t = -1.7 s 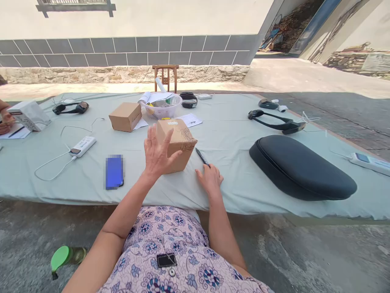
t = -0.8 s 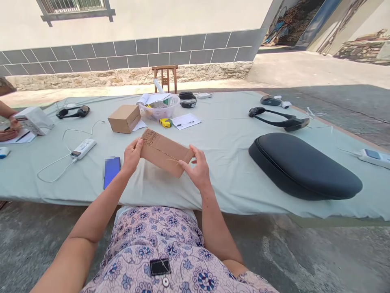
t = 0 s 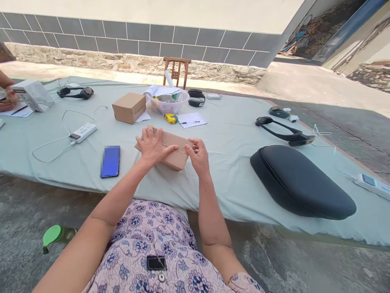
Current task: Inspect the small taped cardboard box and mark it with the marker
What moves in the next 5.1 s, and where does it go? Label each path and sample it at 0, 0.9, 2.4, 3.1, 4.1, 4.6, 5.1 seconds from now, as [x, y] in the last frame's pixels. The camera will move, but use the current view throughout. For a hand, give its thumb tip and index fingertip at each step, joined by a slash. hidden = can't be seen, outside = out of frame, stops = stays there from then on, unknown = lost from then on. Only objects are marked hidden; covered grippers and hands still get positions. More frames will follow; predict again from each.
left hand: [176, 146]/[162, 130] [158, 150]/[153, 146] [151, 161]/[154, 154] [153, 156]/[137, 142] [169, 170]/[151, 142] [160, 165]/[148, 140] [147, 155]/[146, 142]
right hand: [186, 146]/[187, 142] [173, 158]/[174, 166] [181, 163]/[179, 159] [185, 166]/[190, 157] [185, 166]/[186, 161] [190, 163]/[188, 159] [208, 163]/[210, 155]

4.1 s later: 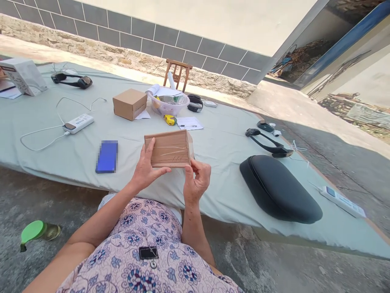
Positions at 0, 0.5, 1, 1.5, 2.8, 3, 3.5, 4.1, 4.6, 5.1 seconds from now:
small taped cardboard box with scribbles: [169, 150] [169, 148] [175, 148] [168, 148] [169, 148] [168, 151] [168, 156] [170, 154] [170, 158] [169, 158]
left hand: [170, 168]/[153, 138] [161, 162]/[150, 137] [150, 151]/[147, 138] [139, 142]/[147, 144] [163, 163]/[142, 140] [151, 152]/[139, 139] [141, 147]/[144, 145] [146, 148]/[146, 143] [162, 161]/[147, 140] [163, 161]/[147, 141]
right hand: [187, 165]/[188, 160] [191, 162]/[189, 158] [207, 164]/[208, 157] [177, 169]/[194, 151] [172, 165]/[193, 153] [187, 162]/[192, 154] [191, 164]/[194, 154] [185, 170]/[195, 152] [182, 165]/[194, 155] [175, 163]/[193, 155]

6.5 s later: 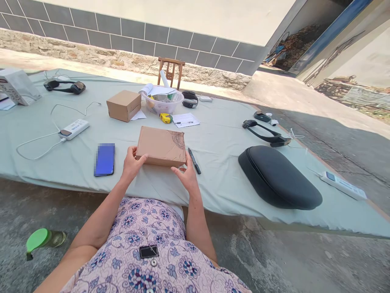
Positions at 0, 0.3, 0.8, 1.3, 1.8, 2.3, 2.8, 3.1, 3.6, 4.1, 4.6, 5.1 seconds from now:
small taped cardboard box with scribbles: [161, 147] [162, 153] [162, 152] [158, 153] [166, 153] [165, 158] [171, 154] [169, 164] [169, 164] [152, 156] [154, 157] [159, 156]
left hand: [147, 155]/[139, 149] [155, 159]/[139, 150] [151, 155]/[139, 148] [135, 147]/[133, 144] [140, 148]/[135, 144] [171, 184]/[163, 145] [160, 173]/[148, 138] [150, 162]/[152, 145] [158, 165]/[153, 142] [133, 143]/[140, 141] [136, 143]/[145, 145] [143, 148]/[146, 141]
right hand: [172, 166]/[185, 150] [172, 162]/[183, 157] [176, 161]/[181, 159] [179, 165]/[184, 153] [184, 170]/[191, 156] [177, 177]/[178, 164] [199, 167]/[201, 153] [201, 169]/[193, 151] [199, 171]/[194, 149] [173, 186]/[176, 154] [170, 191]/[176, 156] [177, 171]/[178, 154]

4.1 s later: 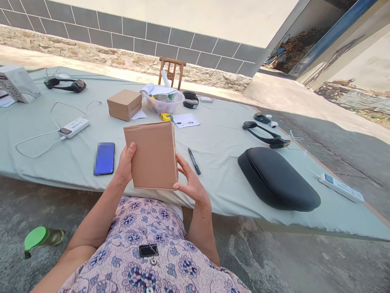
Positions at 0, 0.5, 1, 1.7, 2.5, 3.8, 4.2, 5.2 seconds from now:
small taped cardboard box with scribbles: [152, 155] [155, 157] [159, 156] [173, 151] [174, 142] [178, 157] [174, 147] [168, 148]
left hand: [133, 142]/[141, 140] [136, 142]/[146, 144] [144, 147]/[146, 140] [153, 156]/[152, 145] [151, 153]/[148, 147] [142, 148]/[150, 149] [142, 145]/[148, 149] [149, 156]/[149, 144]
right hand: [173, 185]/[176, 154] [170, 191]/[176, 156] [177, 171]/[178, 154] [183, 173]/[202, 148] [182, 168]/[188, 163] [215, 161]/[208, 160] [184, 164]/[201, 148] [184, 160]/[186, 152]

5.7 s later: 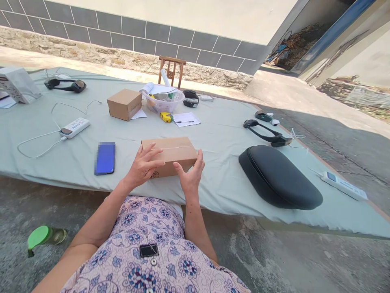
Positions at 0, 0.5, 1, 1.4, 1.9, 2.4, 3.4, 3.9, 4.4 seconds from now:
small taped cardboard box with scribbles: [169, 155] [166, 153] [164, 148] [165, 146] [179, 148] [174, 149] [172, 146] [175, 144] [176, 144]
black marker pen: hidden hidden hidden [190, 163] [190, 163] [190, 163] [190, 163] [192, 159] [205, 157]
left hand: [156, 163]/[163, 166] [151, 153]/[145, 139] [149, 152]/[146, 138] [165, 150]/[176, 140] [179, 152]/[189, 146] [166, 159]/[154, 133] [163, 159]/[155, 138] [160, 165]/[153, 147] [161, 167]/[156, 148]
right hand: [174, 161]/[199, 149] [191, 159]/[191, 157] [193, 158]/[191, 155] [189, 163]/[184, 164] [201, 159]/[207, 145] [174, 155]/[191, 144] [169, 145]/[185, 141] [191, 158]/[195, 152] [202, 159]/[205, 152]

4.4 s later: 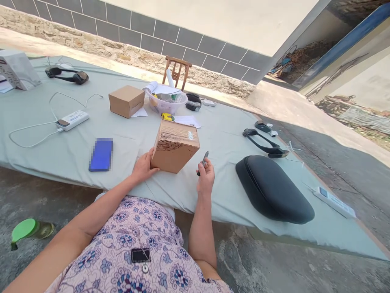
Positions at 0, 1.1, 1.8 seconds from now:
black marker pen: [203, 163] [196, 172] [213, 162]
right hand: [200, 164]/[203, 157] [193, 164]/[192, 163] [206, 161]/[212, 156]

